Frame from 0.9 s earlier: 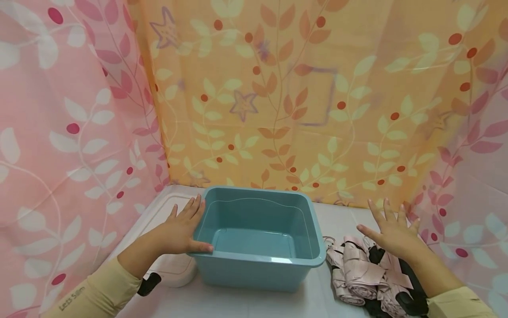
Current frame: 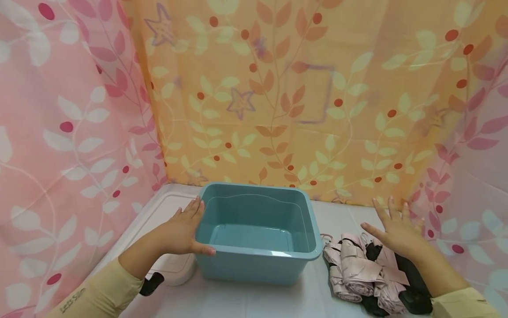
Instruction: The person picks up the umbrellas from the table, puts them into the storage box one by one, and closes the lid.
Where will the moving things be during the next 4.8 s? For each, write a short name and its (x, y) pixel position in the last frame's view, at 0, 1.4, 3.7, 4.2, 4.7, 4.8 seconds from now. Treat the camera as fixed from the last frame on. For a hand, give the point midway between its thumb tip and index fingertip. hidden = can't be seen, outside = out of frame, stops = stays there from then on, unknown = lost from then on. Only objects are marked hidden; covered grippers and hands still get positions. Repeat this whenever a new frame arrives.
black folded umbrella with wrist loop: (410, 272) (410, 272) hidden hidden (409, 230) (404, 228)
right hand: (370, 212) (420, 245) unknown

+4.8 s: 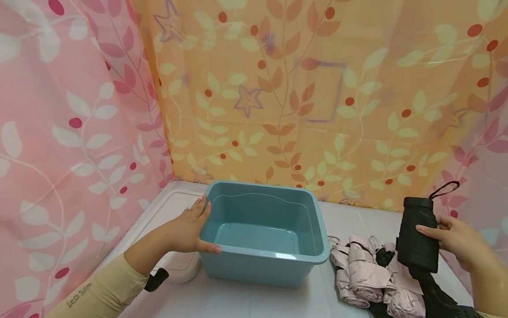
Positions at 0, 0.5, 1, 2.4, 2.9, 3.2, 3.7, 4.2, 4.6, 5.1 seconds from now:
black folded umbrella with wrist loop: (418, 235) (390, 213) (357, 196) (255, 194) (239, 204) (232, 210) (227, 215) (224, 232) stops
right hand: (422, 223) (392, 202) (357, 186) (253, 188) (235, 198) (229, 203) (225, 205) (227, 206) (227, 200) (230, 192)

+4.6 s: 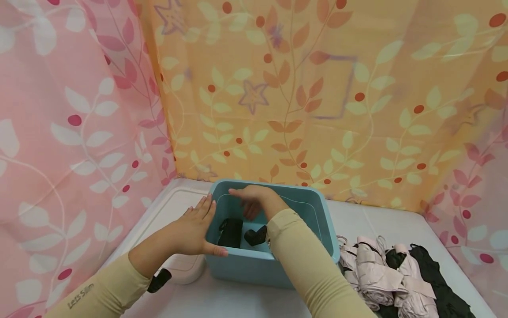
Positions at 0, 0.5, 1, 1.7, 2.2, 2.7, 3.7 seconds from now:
right hand: (232, 200) (235, 192) (243, 182) (273, 168) (322, 168) (370, 184) (442, 234)

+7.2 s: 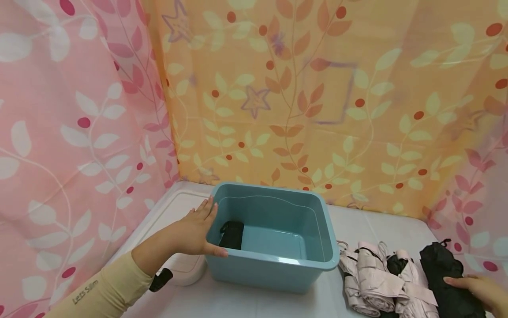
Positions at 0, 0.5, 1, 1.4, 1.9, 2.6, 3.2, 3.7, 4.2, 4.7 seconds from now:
black umbrella in drawstring pouch: hidden hidden hidden (389, 195) (344, 183) (282, 195) (262, 210) (259, 225) (249, 235) (249, 235)

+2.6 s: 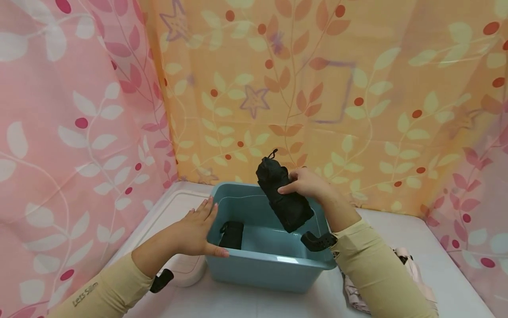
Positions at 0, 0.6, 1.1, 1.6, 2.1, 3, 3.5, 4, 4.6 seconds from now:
black umbrella in drawstring pouch: (283, 194) (263, 209) (260, 225) (250, 235) stops
right hand: (282, 191) (261, 205) (256, 221) (257, 215) (257, 210) (271, 192) (304, 184) (359, 196) (410, 239)

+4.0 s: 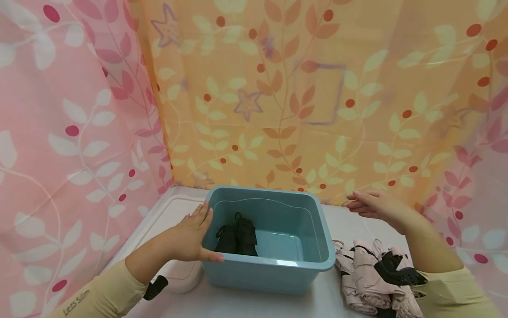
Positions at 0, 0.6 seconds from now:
right hand: (351, 196) (403, 238)

